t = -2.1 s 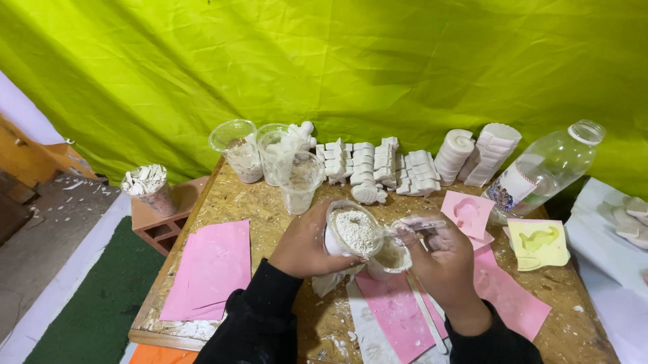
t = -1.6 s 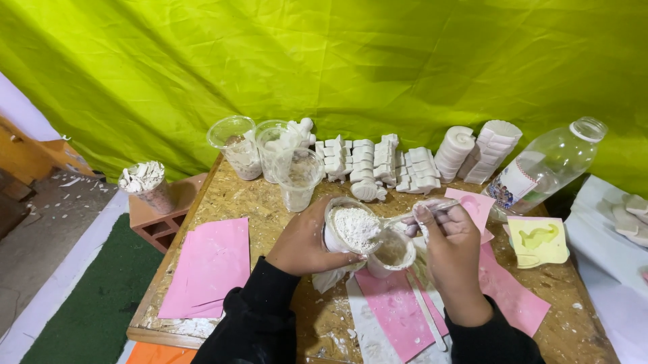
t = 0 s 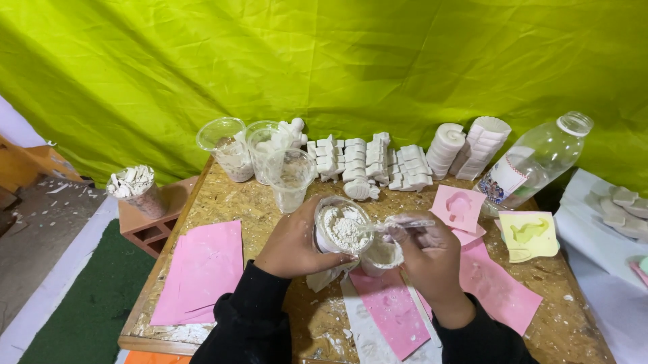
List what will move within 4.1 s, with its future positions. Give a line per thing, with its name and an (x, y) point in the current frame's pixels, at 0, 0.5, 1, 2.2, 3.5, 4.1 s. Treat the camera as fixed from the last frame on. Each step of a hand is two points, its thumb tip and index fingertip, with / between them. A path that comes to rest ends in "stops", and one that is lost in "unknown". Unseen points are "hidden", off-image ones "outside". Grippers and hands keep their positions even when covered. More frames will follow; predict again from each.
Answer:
clear plastic cup of white plaster powder: (342, 229) (340, 227) (317, 219) (322, 238) (262, 214) (264, 217)
clear plastic spoon: (385, 225) (387, 218) (422, 213) (409, 211) (318, 179) (318, 179)
clear plastic water bottle with label: (531, 165) (531, 165) (531, 165) (531, 165) (538, 158) (557, 161)
left hand: (351, 258)/(343, 201) (358, 257)/(334, 193) (332, 249)/(310, 190) (336, 271)/(317, 210) (292, 227)/(243, 200) (292, 249)/(197, 225)
right hand: (393, 231)/(399, 220) (409, 215)/(415, 211) (457, 196)/(459, 199) (448, 198)/(446, 201) (499, 167)/(569, 155) (512, 167)/(595, 160)

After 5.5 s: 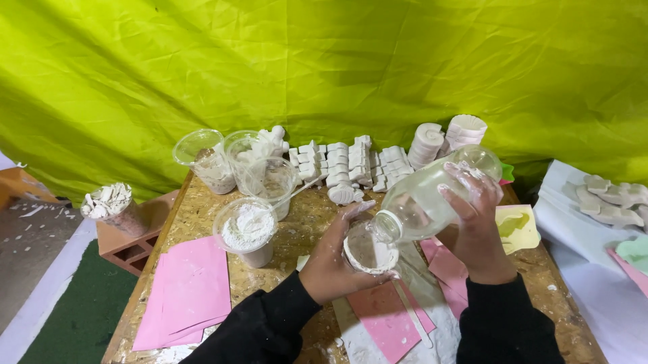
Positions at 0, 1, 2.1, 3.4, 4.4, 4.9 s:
small plaster-coated mixing cup: (371, 250) (367, 248) (379, 258) (372, 250) (365, 237) (368, 240)
clear plastic water bottle with label: (435, 196) (434, 198) (512, 160) (505, 159) stops
left hand: (389, 278)/(368, 204) (387, 277)/(362, 203) (391, 283)/(369, 201) (379, 281)/(382, 231) (378, 262)/(368, 213) (384, 265)/(376, 218)
right hand: (420, 235)/(442, 192) (415, 230)/(445, 189) (475, 170)/(545, 154) (416, 262)/(393, 253) (387, 248)/(387, 235) (385, 240)/(379, 233)

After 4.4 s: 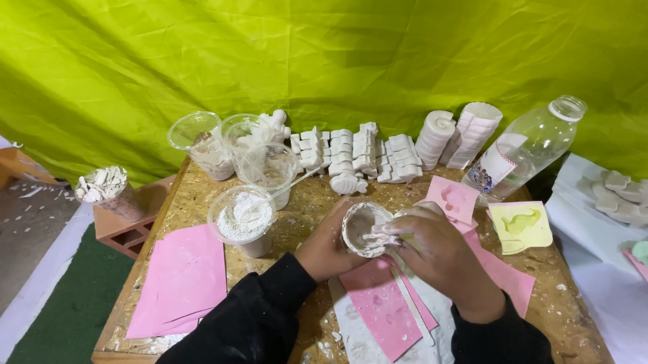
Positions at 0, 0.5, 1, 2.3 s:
left hand: (379, 256)/(370, 205) (385, 259)/(379, 210) (392, 260)/(384, 209) (390, 254)/(381, 212)
right hand: (389, 242)/(390, 229) (388, 234)/(381, 226) (388, 227)/(383, 220) (398, 234)/(388, 213)

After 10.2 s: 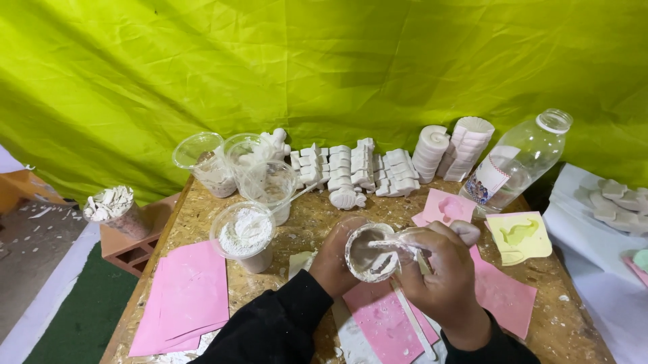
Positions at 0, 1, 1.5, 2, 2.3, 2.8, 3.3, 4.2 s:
small plaster-coated mixing cup: (372, 253) (370, 249) (366, 234) (358, 233) (354, 233) (347, 232) (334, 212) (346, 215)
clear plastic spoon: (300, 193) (300, 193) (300, 193) (288, 208) (280, 214) (290, 201) (374, 170) (285, 225)
plaster-coated stirring stick: (390, 244) (382, 239) (378, 238) hidden hidden hidden (355, 210) hidden
left hand: (382, 254)/(374, 226) (376, 248)/(374, 228) (379, 244)/(374, 218) (378, 239)/(368, 208) (377, 239)/(363, 204) (379, 241)/(358, 206) (358, 226)/(339, 196) (357, 230)/(342, 204)
right hand: (406, 251)/(411, 240) (399, 253)/(390, 245) (386, 248)/(382, 220) (321, 205)/(301, 196) (310, 217)/(292, 219) (322, 194)/(310, 194) (435, 151)/(416, 155) (322, 215)/(315, 163)

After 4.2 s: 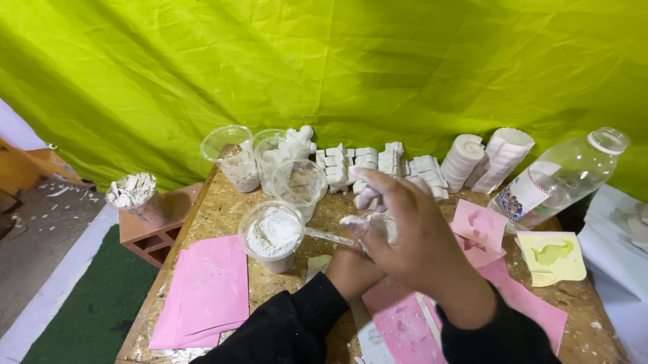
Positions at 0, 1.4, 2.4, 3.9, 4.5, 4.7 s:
small plaster-coated mixing cup: (377, 229) (390, 262) stops
left hand: (388, 246)/(372, 217) (397, 253)/(396, 256) (404, 271)/(400, 253) (396, 263)/(402, 246) (400, 267)/(402, 250) (401, 267)/(401, 250)
right hand: (358, 230)/(355, 176) (418, 262)/(403, 253) (417, 265)/(405, 261) (420, 273)/(404, 258) (423, 263)/(410, 252) (422, 273)/(404, 261)

